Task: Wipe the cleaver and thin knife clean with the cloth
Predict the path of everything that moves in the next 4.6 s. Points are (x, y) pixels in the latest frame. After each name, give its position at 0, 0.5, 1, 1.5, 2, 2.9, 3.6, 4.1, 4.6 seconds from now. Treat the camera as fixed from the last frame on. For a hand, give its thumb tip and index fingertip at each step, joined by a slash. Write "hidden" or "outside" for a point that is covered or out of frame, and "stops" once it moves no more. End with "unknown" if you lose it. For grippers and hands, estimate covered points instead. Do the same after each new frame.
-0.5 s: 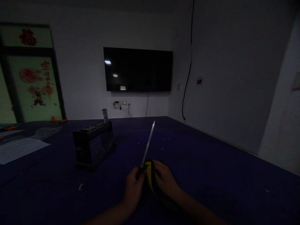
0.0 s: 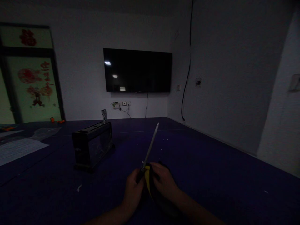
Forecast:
left hand: (147, 175)/(147, 173) (147, 176)/(147, 176) (147, 177)/(148, 173) (148, 177)/(149, 175) (148, 176)/(148, 178) (148, 173)/(148, 179) (144, 171)/(147, 182) stops
right hand: (152, 176)/(143, 170) (153, 175)/(145, 175) (151, 176)/(141, 171) (153, 174)/(146, 173) (153, 174)/(145, 173) (152, 173)/(145, 174) (150, 175)/(142, 169) (152, 174)/(147, 176) (149, 175)/(143, 173)

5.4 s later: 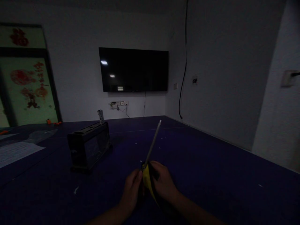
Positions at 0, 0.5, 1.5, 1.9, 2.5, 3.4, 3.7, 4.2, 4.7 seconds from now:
left hand: (143, 172)/(146, 180) (146, 175)/(150, 172) (145, 175)/(147, 171) (145, 175)/(147, 172) (146, 175)/(148, 176) stops

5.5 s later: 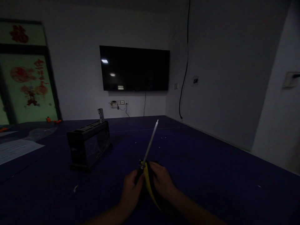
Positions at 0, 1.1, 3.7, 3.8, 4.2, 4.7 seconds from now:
thin steel blade with black handle: (148, 149) (148, 149) hidden hidden (82, 103) (91, 119)
yellow and grey cloth: (151, 186) (152, 187) (153, 195) (153, 194) (152, 192) (151, 190)
right hand: (151, 173)/(141, 169) (151, 171)/(144, 170) (144, 177)/(142, 180) (144, 177)/(143, 181) (145, 178)/(143, 182) (145, 180)/(143, 184)

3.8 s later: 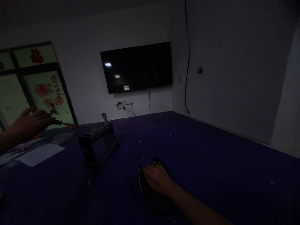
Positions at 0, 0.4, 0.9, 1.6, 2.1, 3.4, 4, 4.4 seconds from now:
thin steel blade with black handle: hidden (86, 112) (97, 124) (99, 132) (99, 132) hidden (106, 118) (137, 122)
yellow and grey cloth: (153, 189) (152, 187) (152, 185) (152, 185) (152, 186) (154, 179) stops
black knife block with clear sides: (98, 145) (98, 145) (98, 145) (98, 145) (100, 145) hidden (108, 131) (140, 138)
right hand: (146, 173)/(145, 176) (146, 174)/(145, 177) (147, 176)/(145, 179) (147, 175)/(145, 177) (148, 174)/(145, 177) (158, 158)/(155, 154) (150, 143)/(152, 135) (156, 118)/(155, 111)

